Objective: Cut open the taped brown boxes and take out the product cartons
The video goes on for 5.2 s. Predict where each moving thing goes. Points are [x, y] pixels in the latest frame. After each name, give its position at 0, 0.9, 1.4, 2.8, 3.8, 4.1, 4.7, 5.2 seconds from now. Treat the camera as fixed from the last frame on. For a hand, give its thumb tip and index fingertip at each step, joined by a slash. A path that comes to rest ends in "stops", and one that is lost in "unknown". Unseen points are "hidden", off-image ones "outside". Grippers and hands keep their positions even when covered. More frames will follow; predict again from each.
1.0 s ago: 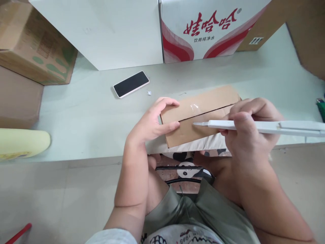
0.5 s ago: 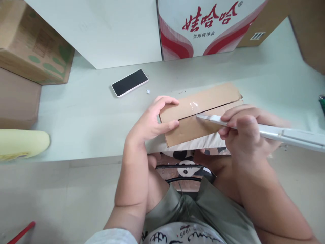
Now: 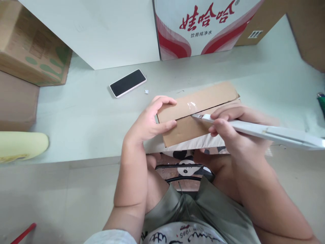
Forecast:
white utility knife: [259, 131] [258, 132] [255, 135] [246, 145] [238, 149] [244, 150] [247, 146] [241, 147]
left hand: [182, 123]/[176, 105] [182, 122]/[176, 105] [182, 122]/[176, 104] [177, 116]/[173, 104] [178, 116]/[173, 103] [178, 115]/[173, 103] [177, 113]/[174, 103] [176, 113]/[173, 103]
right hand: [210, 119]/[213, 128] [225, 118]/[231, 121] [220, 117]/[223, 121] [217, 130]/[220, 140] [209, 136]/[212, 145] [216, 135]/[217, 144] [218, 130]/[218, 137] [216, 131]/[214, 136]

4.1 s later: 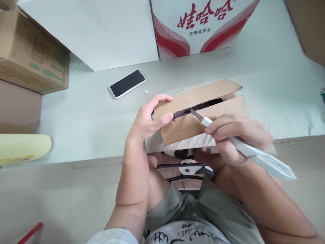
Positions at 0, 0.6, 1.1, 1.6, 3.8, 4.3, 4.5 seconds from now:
narrow brown cardboard box: [200, 113] [200, 112] [201, 113] [201, 115] [211, 135] [198, 137] [198, 139]
white and teal lint remover carton: hidden hidden hidden [191, 111] [191, 111] [195, 129] [195, 130]
left hand: [177, 115]/[172, 103] [175, 112]/[172, 102] [175, 112]/[172, 102] [171, 106]/[163, 101] [164, 134]/[164, 139] [162, 143]/[171, 146] [162, 142]/[170, 145]
right hand: [214, 133]/[216, 142] [216, 128]/[216, 136] [214, 129]/[213, 135] unknown

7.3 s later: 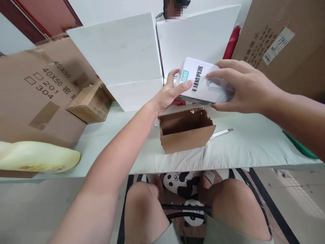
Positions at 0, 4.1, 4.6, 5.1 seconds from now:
narrow brown cardboard box: [186, 130] [245, 93] [230, 94] [220, 95]
left hand: [194, 79]/[186, 73] [141, 130]/[145, 119] [151, 128]/[154, 119] [157, 126]/[164, 124]
right hand: [209, 111]/[204, 79] [238, 124]/[264, 108] unknown

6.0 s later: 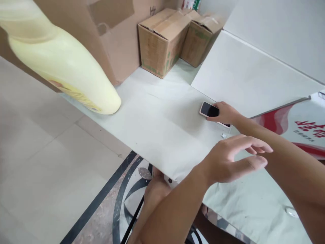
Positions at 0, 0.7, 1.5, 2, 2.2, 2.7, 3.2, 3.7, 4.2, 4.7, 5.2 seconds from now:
white utility knife: [292, 212] [292, 212] [292, 212] [292, 212] [292, 212] [292, 212] [306, 217] outside outside outside outside
brown box with green print: [161, 42] [161, 42] [160, 45] [165, 57] [184, 98] [255, 166] [277, 176] [298, 188] [308, 193] [294, 185] [297, 186]
left hand: [273, 163]/[268, 159] [230, 149]/[235, 150] [190, 120]/[194, 130] [178, 117]/[184, 126] [152, 120]/[153, 120] [243, 143]/[253, 138] [279, 158]/[283, 158] [289, 173]/[295, 173] [302, 181]/[299, 177] [296, 175]/[293, 171] [306, 179]/[291, 170]
right hand: [205, 119]/[209, 109] [206, 117]/[212, 109] [154, 56]/[152, 45] [173, 74]/[168, 58] [216, 131]/[210, 118] [311, 215]/[309, 207] [304, 219]/[316, 222] outside outside outside outside

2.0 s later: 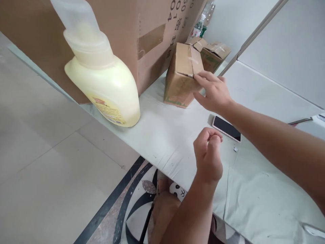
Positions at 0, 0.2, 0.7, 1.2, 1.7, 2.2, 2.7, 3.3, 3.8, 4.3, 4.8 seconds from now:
white utility knife: [315, 231] [315, 231] [315, 231] outside outside outside outside outside outside outside outside
brown box with green print: [183, 76] [202, 113] [277, 181] [296, 192] [321, 204] outside [316, 201] [318, 202] [309, 198] [305, 196] [317, 201]
left hand: [216, 134]/[221, 142] [198, 137]/[199, 137] [271, 159]/[278, 154] [302, 174]/[305, 173] [314, 188]/[320, 189] outside [322, 191]/[317, 186] outside/[315, 185] [321, 191]/[309, 183] [315, 189]/[307, 180] outside/[309, 171]
right hand: [195, 92]/[191, 78] [240, 146]/[240, 135] outside [324, 237]/outside outside outside outside outside outside outside unknown

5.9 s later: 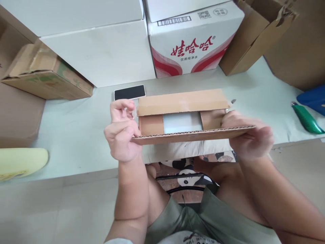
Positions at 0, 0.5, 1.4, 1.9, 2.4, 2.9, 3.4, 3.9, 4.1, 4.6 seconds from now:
brown box with green print: [184, 119] [187, 118] [194, 123] [197, 133] [189, 137] [193, 138] [195, 136] [203, 144] stops
pale blue and teal carton: [182, 123] [182, 123] [182, 123] [182, 123] [187, 140] [191, 142] [189, 144] [183, 136] stops
left hand: [131, 123]/[136, 139] [155, 116]/[157, 116] [139, 133]/[145, 125] [147, 139]/[147, 133] [146, 138]/[146, 136] [145, 133]/[145, 134] [146, 133]/[147, 132] [143, 133]/[144, 135] [147, 133]/[146, 131] [150, 132]/[149, 131]
right hand: [268, 126]/[223, 137] [234, 143]/[215, 143] [304, 161]/[229, 133] [259, 136]/[242, 132] [179, 147]/[155, 132] [167, 152]/[157, 135] [161, 146]/[168, 138] [182, 165]/[184, 140] [182, 173]/[184, 137] [190, 165]/[181, 136]

